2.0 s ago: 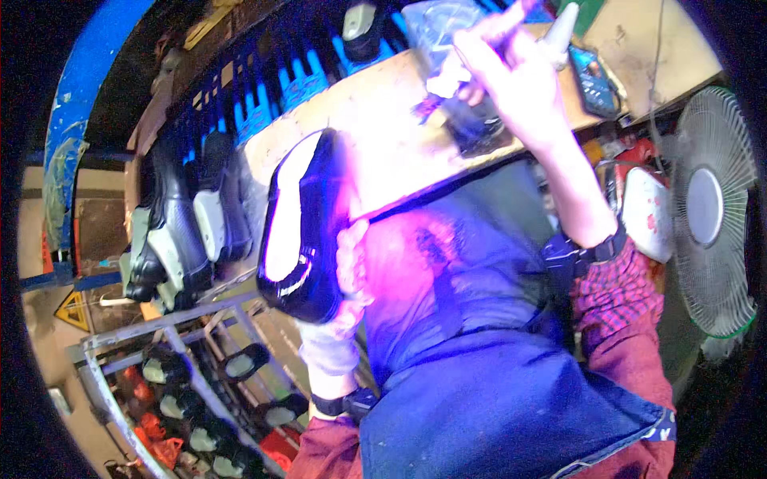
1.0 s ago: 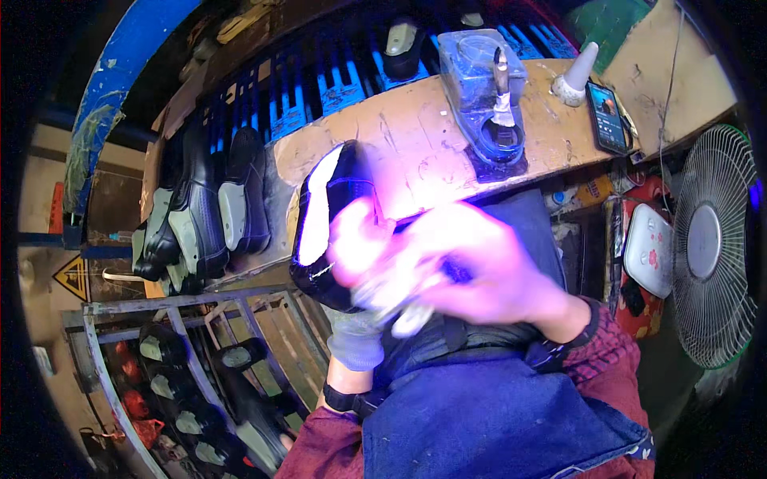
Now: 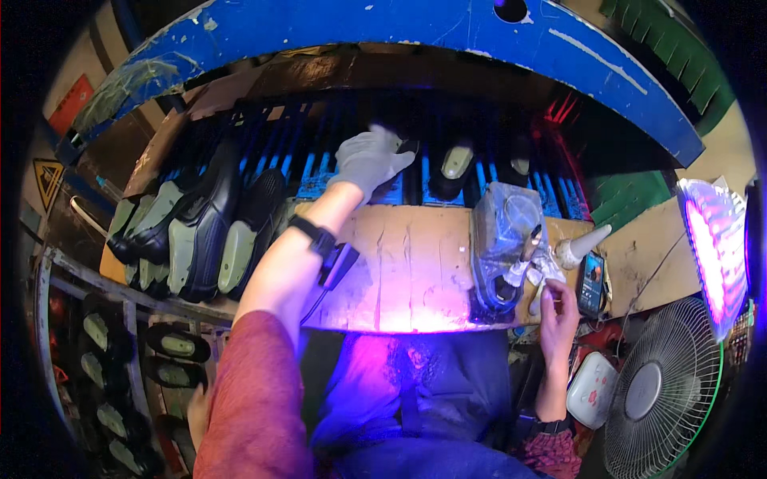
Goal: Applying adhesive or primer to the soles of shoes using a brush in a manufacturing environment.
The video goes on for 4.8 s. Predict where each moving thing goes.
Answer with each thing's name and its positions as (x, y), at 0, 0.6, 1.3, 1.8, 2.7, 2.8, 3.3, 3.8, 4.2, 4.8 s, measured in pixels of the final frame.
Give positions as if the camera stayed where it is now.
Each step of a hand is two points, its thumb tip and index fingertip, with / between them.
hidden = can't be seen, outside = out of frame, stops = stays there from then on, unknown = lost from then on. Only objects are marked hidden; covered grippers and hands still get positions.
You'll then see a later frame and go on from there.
adhesive brush with wrapped handle: (524, 257) (527, 257) (545, 296) (539, 296) (421, 262) (418, 250) (449, 334) (513, 427) (538, 477) (500, 352)
black shoe on last: (393, 129) (412, 165) stops
black shoe on last: (204, 222) (204, 222) (388, 285) (401, 225) (377, 367) (378, 367) (382, 370) (386, 369) (387, 359) (396, 360)
left hand: (405, 150)/(379, 140) (234, 176)/(190, 154) (358, 320)/(379, 255) (381, 290)/(367, 191) (377, 396)/(368, 358) (378, 395)/(368, 357) (376, 386)/(369, 344) (367, 343)/(366, 322) (385, 382)/(370, 317) (395, 420)/(402, 345)
right hand: (545, 294)/(547, 285) (516, 261)/(529, 256) (525, 286)/(530, 281) (522, 285)/(526, 282) (412, 245)/(421, 254) (414, 234)/(421, 243) (435, 315)/(439, 322) (474, 399)/(486, 401) (493, 439)/(515, 419) (488, 296)/(495, 298)

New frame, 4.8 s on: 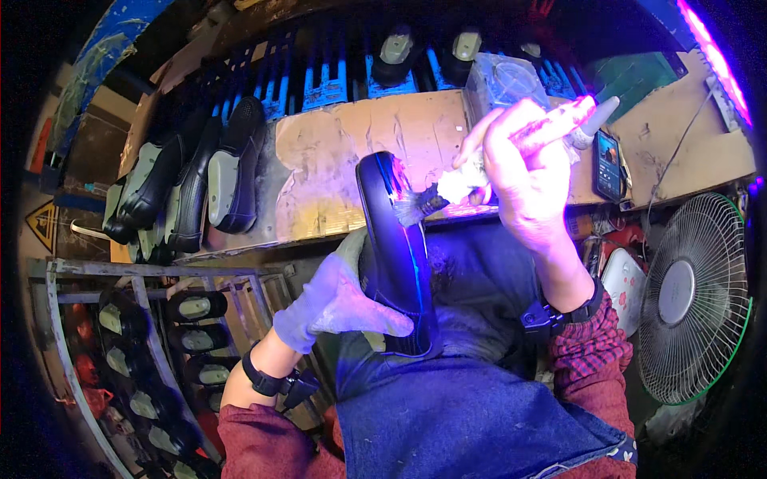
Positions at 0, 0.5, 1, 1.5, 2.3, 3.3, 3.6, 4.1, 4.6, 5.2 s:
adhesive brush with wrapped handle: (494, 162) (533, 166) (545, 184) (427, 135) (373, 284) (541, 154) (555, 161) (531, 152) (531, 156) (531, 185)
black shoe on last: (398, 254) (398, 237) (393, 228) (391, 227) (384, 159) (338, 80) (338, 29) (353, 57) stops
black shoe on last: (235, 168) (235, 168) (235, 168) (235, 168) (235, 168) (235, 168) (235, 168) (257, 150) (257, 178) (391, 266)
left hand: (408, 326)/(403, 236) (339, 213)/(388, 214) (371, 254)/(392, 232) (365, 250)/(391, 238) (285, 254)/(318, 207) (344, 88)/(327, 87) (352, 55)/(328, 62) (263, 173)/(236, 127) (269, 155)/(238, 122) (392, 291)/(368, 238)
right hand: (479, 139)/(490, 143) (530, 148)/(533, 155) (547, 171)/(546, 175) (415, 123)/(430, 133) (397, 318)/(402, 263) (548, 151)/(544, 141) (547, 159)/(548, 153) (519, 151)/(529, 149) (519, 157)/(527, 152) (534, 173)/(530, 176)

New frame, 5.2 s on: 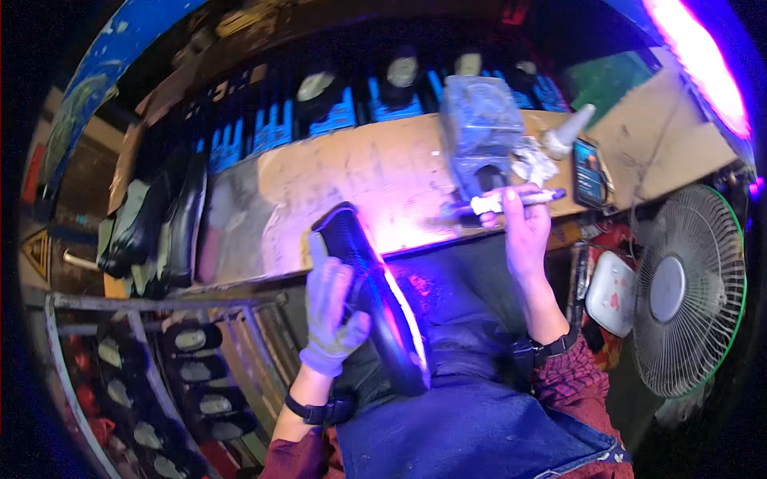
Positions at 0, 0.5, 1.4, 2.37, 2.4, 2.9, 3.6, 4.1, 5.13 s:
adhesive brush with wrapped handle: (503, 202) (374, 176) (451, 274) (427, 161) (429, 165) (450, 216) (529, 164) (386, 155) (344, 308)
black shoe on last: (372, 297) (362, 303) (373, 312) (368, 300) (366, 299) (371, 283) (356, 273) (374, 262) (316, 279)
left hand: (375, 321)/(348, 270) (379, 354)/(350, 294) (351, 296)/(335, 255) (393, 363)/(370, 271) (393, 361)/(370, 270) (375, 312)/(380, 265) (309, 282)/(355, 264) (347, 269)/(366, 258) (313, 269)/(347, 252)
right hand: (506, 190)/(503, 193) (362, 165)/(378, 172) (425, 273)/(437, 275) (413, 141)/(422, 147) (406, 145)/(418, 150) (430, 216)/(435, 208) (522, 156)/(524, 163) (372, 145)/(388, 149) (402, 358)/(379, 312)

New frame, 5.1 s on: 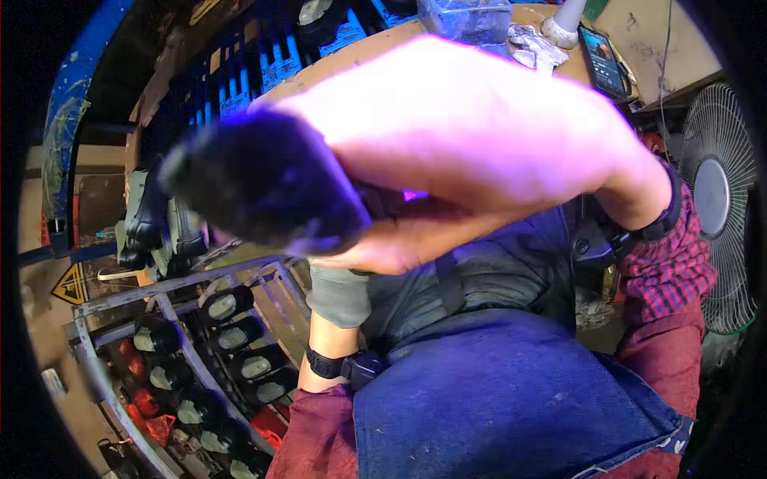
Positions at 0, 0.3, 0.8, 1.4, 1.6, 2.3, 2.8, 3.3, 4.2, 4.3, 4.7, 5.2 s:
adhesive brush with wrapped handle: (273, 186) (412, 76) (496, 47) (519, 44) (508, 51) (507, 59) (504, 58) (472, 93) (374, 107) (391, 114) (470, 146) (523, 179)
black shoe on last: (319, 201) (300, 211) (266, 97) (270, 39) stops
black shoe on last: (144, 206) (144, 206) (144, 206) (144, 206) (144, 206) (306, 102) (284, 91) (372, 210) (372, 215) (370, 215) (375, 214) (310, 179)
left hand: (314, 192)/(349, 168) (350, 188)/(335, 167) (252, 69)/(278, 68) (251, 31)/(230, 50) (157, 126)/(141, 149) (310, 141)/(273, 105) (301, 85)/(247, 49) (387, 229)/(347, 187) (386, 255)/(351, 199) (390, 247)/(350, 196) (354, 205)/(328, 173) (357, 204)/(315, 145)
right hand: (368, 251)/(323, 186) (414, 142)/(319, 53) (500, 47)/(496, 34) (525, 42)/(525, 33) (514, 48)/(514, 40) (498, 60)/(502, 53) (493, 63)/(499, 54) (475, 70)/(474, 74) (359, 102)/(374, 105) (376, 113)/(388, 117) (420, 160)/(443, 160) (460, 273)/(453, 149)

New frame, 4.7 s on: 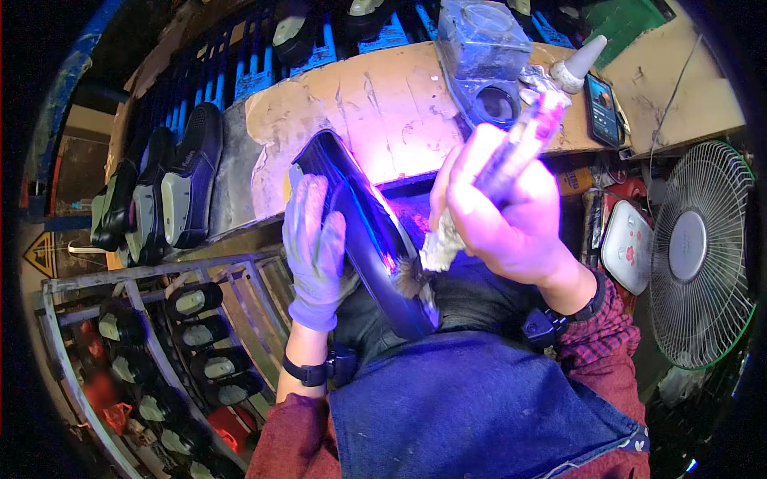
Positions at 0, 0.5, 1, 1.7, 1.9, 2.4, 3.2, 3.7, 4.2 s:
adhesive brush with wrapped handle: (485, 192) (559, 256) (460, 83) (538, 89) (543, 94) (374, 79) (411, 173) (444, 170) (446, 31)
black shoe on last: (368, 235) (314, 193) (360, 226) (359, 202) (353, 196) (362, 185) (362, 192) (308, 235) (295, 162)
left hand: (347, 222)/(325, 186) (356, 225)/(321, 157) (384, 293)/(367, 203) (295, 203)/(350, 182) (310, 216)/(368, 199) (341, 210)/(373, 198) (323, 194)/(389, 185) (347, 217)/(340, 181) (279, 186)/(303, 147)
right hand: (436, 198)/(456, 200) (494, 328)/(504, 218) (418, 73)/(435, 66) (516, 86)/(527, 93) (533, 88)/(538, 94) (357, 72)/(381, 76) (378, 208)/(400, 199) (389, 261)/(374, 200) (436, 22)/(434, 35)

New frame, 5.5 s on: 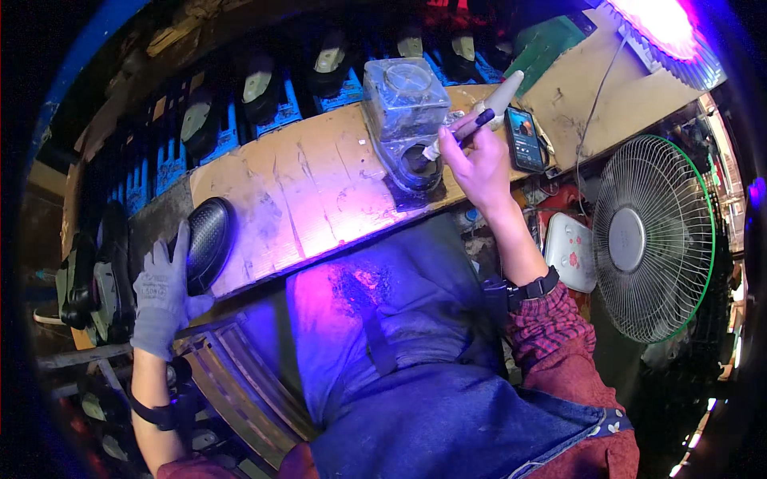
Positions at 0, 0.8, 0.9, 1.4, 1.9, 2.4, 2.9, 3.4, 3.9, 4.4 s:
adhesive brush with wrapped handle: (453, 138) (473, 166) (424, 178) (307, 190) (294, 148) (309, 181) (368, 234) (475, 339) (395, 137) (379, 214)
black shoe on last: (201, 249) (297, 289) (300, 302) (309, 304) (310, 306) (309, 302) (317, 307) (303, 286) (322, 293) (310, 277)
left hand: (201, 294)/(175, 217) (272, 277)/(246, 252) (286, 294)/(271, 268) (307, 321)/(283, 286) (305, 321)/(285, 286) (313, 318)/(289, 283) (296, 291)/(293, 284) (301, 287)/(262, 232) (343, 365)/(310, 267) (313, 308)/(320, 262)
right hand: (437, 134)/(449, 137) (458, 153)/(458, 158) (432, 158)/(433, 162) (293, 185)/(308, 183) (278, 143)/(293, 144) (294, 179)/(307, 185) (348, 229)/(358, 234) (442, 396)/(440, 323) (388, 113)/(396, 113) (354, 216)/(368, 221)

